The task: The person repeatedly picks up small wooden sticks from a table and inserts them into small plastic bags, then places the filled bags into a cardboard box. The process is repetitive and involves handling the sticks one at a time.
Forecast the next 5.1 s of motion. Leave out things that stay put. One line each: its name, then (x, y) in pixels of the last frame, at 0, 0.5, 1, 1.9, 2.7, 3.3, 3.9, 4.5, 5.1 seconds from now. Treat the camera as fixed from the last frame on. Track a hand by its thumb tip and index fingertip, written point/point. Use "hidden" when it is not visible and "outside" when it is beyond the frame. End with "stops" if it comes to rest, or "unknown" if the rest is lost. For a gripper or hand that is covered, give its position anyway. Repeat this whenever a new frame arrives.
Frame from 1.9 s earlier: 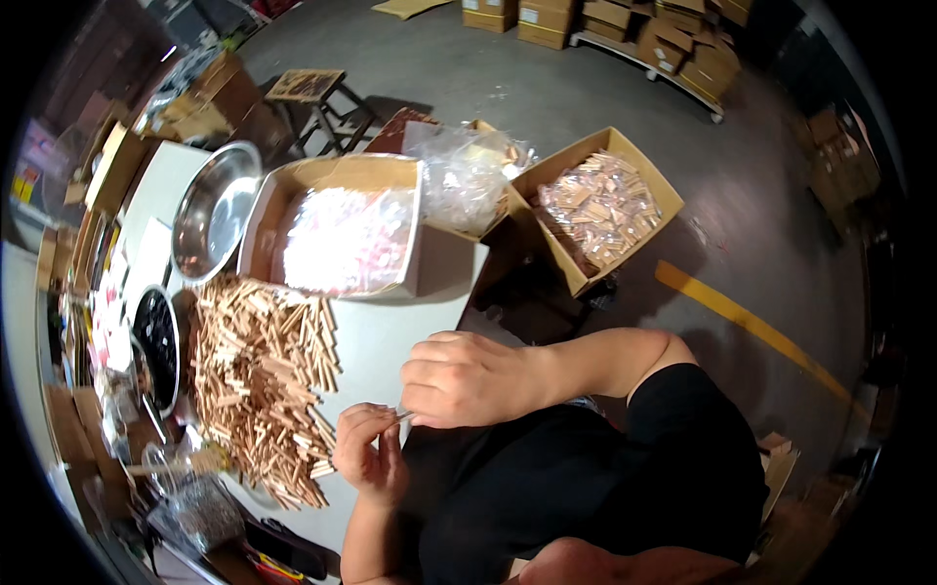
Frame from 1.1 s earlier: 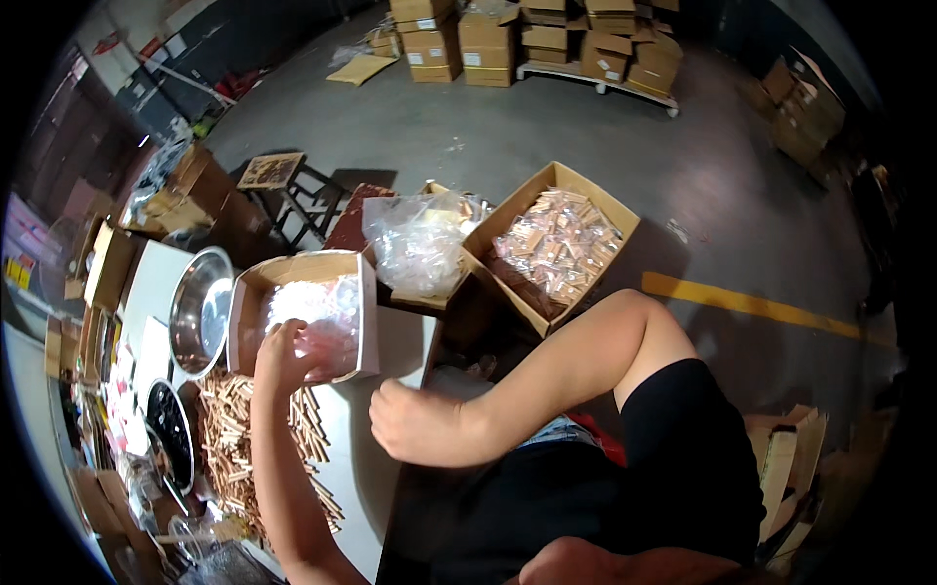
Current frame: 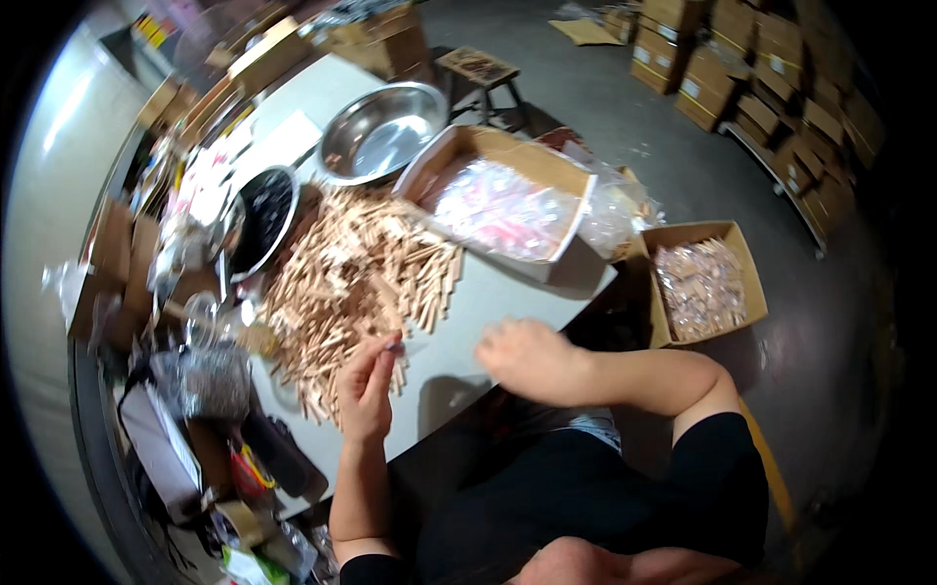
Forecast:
small clear plastic bag: (406, 350) (452, 458) (472, 453) (503, 422) (492, 427) (490, 395) (690, 277) hidden hidden
bunch of wooden sticks: hidden (452, 314) (467, 335) (473, 321) (483, 424) hidden hidden hidden hidden
small clear plastic bag: hidden hidden hidden hidden hidden hidden hidden (502, 185) (388, 385)
left hand: (387, 351)/(397, 339) (442, 451)/(448, 446) (486, 459)/(485, 450) (512, 419)/(509, 423) (511, 430)/(524, 403) (489, 399)/(484, 394) (531, 217)/(528, 211) (505, 186)/(496, 180) (376, 377)/(386, 372)
right hand: (502, 363)/(502, 359) (473, 308)/(450, 295) (495, 318)/(479, 312) (486, 327)/(471, 310) (511, 423)/(488, 417) (503, 399)/(502, 389) (682, 279)/(693, 281) (616, 314)/(624, 305) (455, 341)/(437, 327)

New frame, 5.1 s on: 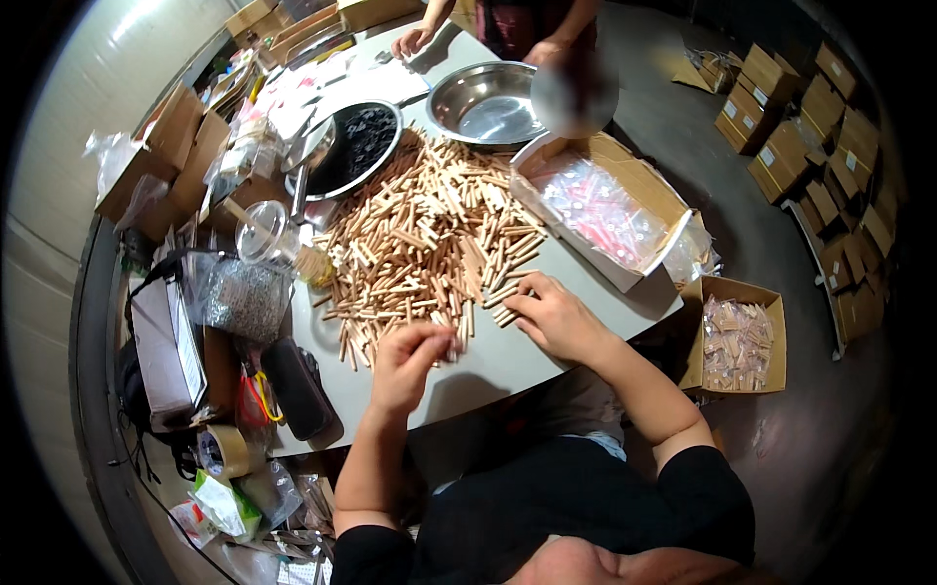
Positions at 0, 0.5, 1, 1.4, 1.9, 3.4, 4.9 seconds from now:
small clear plastic bag: (451, 348) (480, 432) (510, 430) (526, 418) (545, 418) hidden hidden
bunch of wooden sticks: (505, 312) (524, 319) (524, 316) (523, 323) hidden hidden hidden
left hand: (442, 337)/(453, 335) (482, 439)/(482, 439) (530, 438)/(531, 434) (547, 426)/(542, 423) (542, 415)/(553, 408) (559, 173)/(550, 175) (442, 286)/(453, 272)
right hand: (522, 325)/(511, 305) (542, 331)/(522, 299) (547, 334)/(526, 293) (540, 325)/(522, 305) (540, 412)/(513, 404) (743, 327)/(749, 330) (536, 295)/(536, 267)

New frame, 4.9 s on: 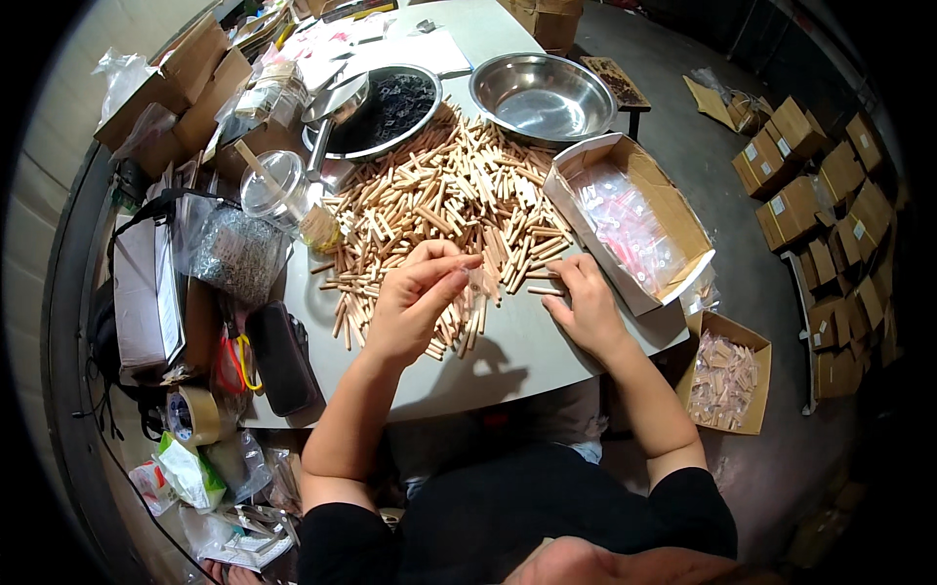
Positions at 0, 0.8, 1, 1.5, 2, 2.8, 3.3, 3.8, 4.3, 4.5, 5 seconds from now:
small clear plastic bag: (477, 282) (441, 301) (444, 310) (539, 422) (549, 423) (598, 393) hidden hidden hidden hidden hidden
bunch of wooden sticks: (545, 281) (530, 295) (531, 297) (537, 318) hidden hidden hidden hidden hidden hidden hidden
small clear plastic bag: hidden hidden hidden hidden hidden hidden hidden (615, 183) (473, 305) (442, 359) (424, 352)
bunch of wooden sticks: hidden hidden hidden hidden hidden hidden hidden hidden (541, 280) (541, 326) (547, 328)
left hand: (464, 278)/(479, 265) (472, 304)/(460, 296) (481, 321)/(462, 314) (561, 437)/(551, 432) (555, 430)/(566, 422) (585, 382)/(584, 381) (626, 216)/(620, 212) (619, 198)/(616, 184) (470, 297)/(481, 289) (448, 330)/(446, 332) (451, 344)/(434, 343)
right hand: (548, 301)/(553, 272) (547, 296)/(538, 283) (551, 299)/(536, 283) (561, 322)/(540, 303) (559, 429)/(540, 417) (599, 394)/(609, 391) (732, 370)/(737, 379) (594, 357)/(597, 338) (557, 283)/(550, 275) (558, 330)/(552, 312) (567, 341)/(558, 317)

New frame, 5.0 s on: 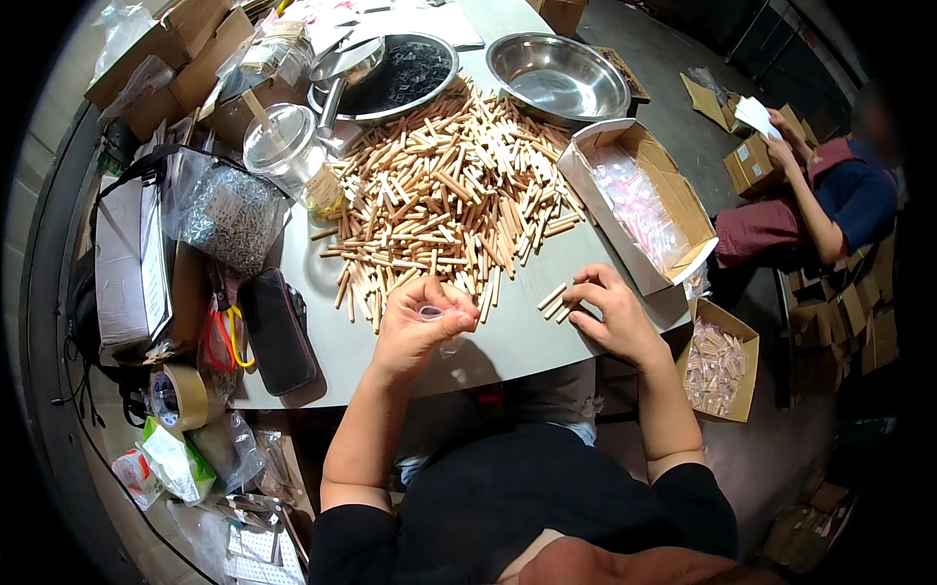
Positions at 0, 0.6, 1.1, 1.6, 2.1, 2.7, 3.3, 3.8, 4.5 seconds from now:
small clear plastic bag: (439, 323) (449, 314) (455, 319) (537, 416) (542, 404) (573, 375) (727, 336) hidden hidden
left hand: (469, 315)/(450, 314) (480, 324)/(468, 315) (490, 330)/(478, 323) (552, 434)/(548, 422) (554, 411)/(558, 400) (567, 379)/(566, 370) (622, 193)/(622, 188) (606, 165)/(597, 161) (524, 221)/(534, 217)
right hand: (575, 318)/(568, 294) (579, 256)/(562, 232) (581, 287)/(557, 267) (577, 308)/(554, 288) (554, 401)/(532, 394) (582, 384)/(589, 375) (722, 349)/(726, 362) (685, 347)/(693, 351) (566, 246)/(562, 228)

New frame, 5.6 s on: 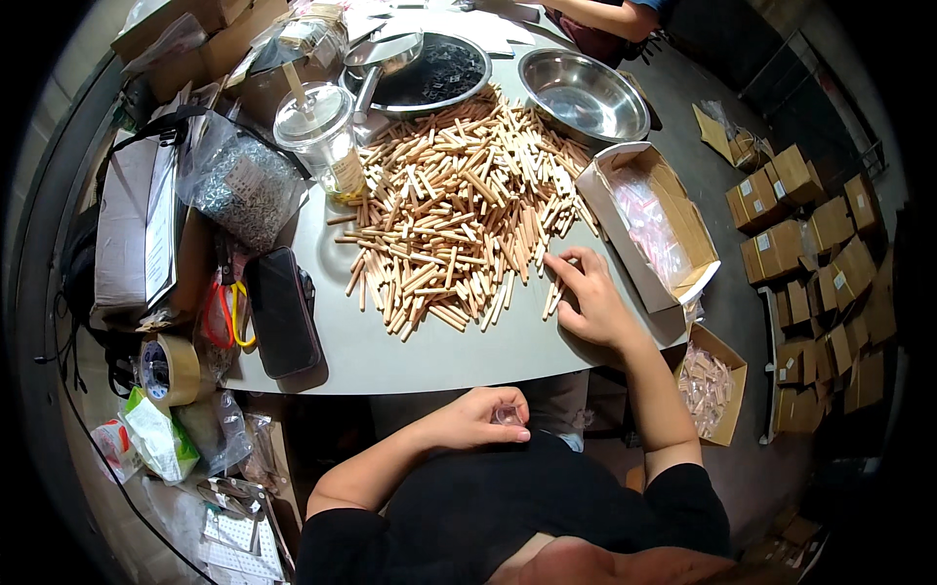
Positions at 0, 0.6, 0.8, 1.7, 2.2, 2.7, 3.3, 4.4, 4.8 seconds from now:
small clear plastic bag: (505, 417) (516, 406) (523, 402) (526, 404) (554, 405) (561, 392) (583, 367) hidden hidden
bunch of wooden sticks: (553, 295) (542, 314) (535, 339) (540, 379) (551, 396) hidden hidden hidden hidden
small clear plastic bag: hidden hidden hidden hidden hidden hidden hidden (631, 184) (523, 259)
left hand: (526, 438)/(521, 426) (538, 424)/(528, 418) (544, 415)/(534, 413) (548, 421)/(551, 403) (573, 424)/(570, 395) (572, 410)/(566, 386) (572, 364)/(571, 355) (625, 184)/(624, 175) (516, 244)/(526, 240)
right hand: (568, 302)/(553, 262) (565, 310)/(541, 279) (553, 333)/(528, 309) (552, 407)/(537, 399) (574, 407)/(570, 386) (571, 402)/(569, 386) (591, 377)/(599, 366) (631, 367)/(639, 358) (507, 265)/(509, 207)

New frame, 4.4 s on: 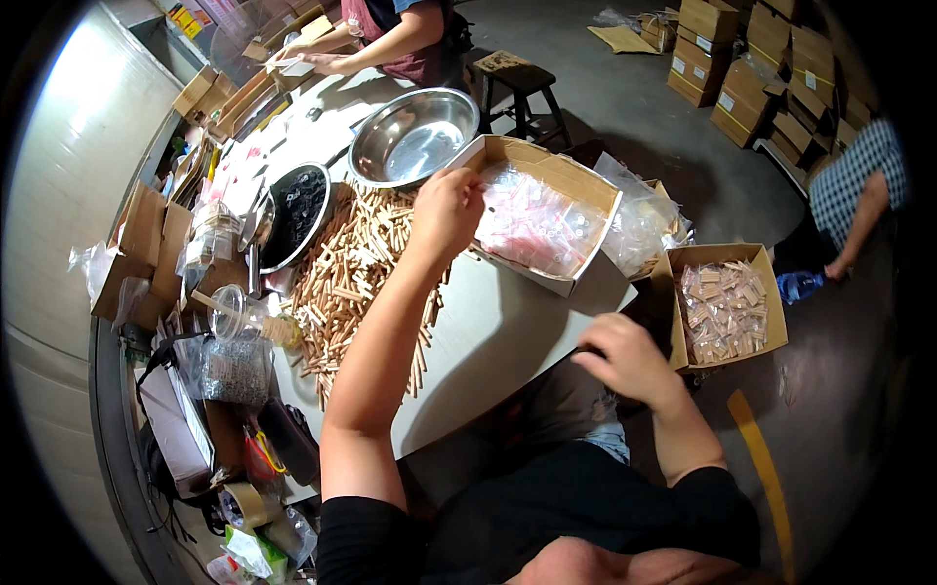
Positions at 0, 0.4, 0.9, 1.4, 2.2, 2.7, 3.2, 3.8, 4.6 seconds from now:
small clear plastic bag: (482, 190) (404, 329) (462, 430) (458, 403) (500, 442) (510, 430) (519, 430) (520, 428) (509, 440)
bunch of wooden sticks: hidden hidden hidden (490, 350) (469, 360) (489, 378) (490, 410) (484, 420) (485, 436)
left hand: (475, 196)/(472, 187) (391, 322)/(399, 313) (468, 437)/(472, 432) (474, 404)/(471, 395) (520, 453)/(518, 444) (526, 437)/(522, 434) (526, 422)/(535, 414) (523, 430)/(533, 417) (519, 450)/(527, 427)
right hand: (579, 358)/(585, 344) (426, 327)/(400, 281) (473, 353)/(458, 310) (506, 367)/(503, 329) (489, 373)/(467, 361) (508, 383)/(493, 368) (522, 427)/(494, 415) (513, 428)/(495, 420) (512, 436)/(501, 430)

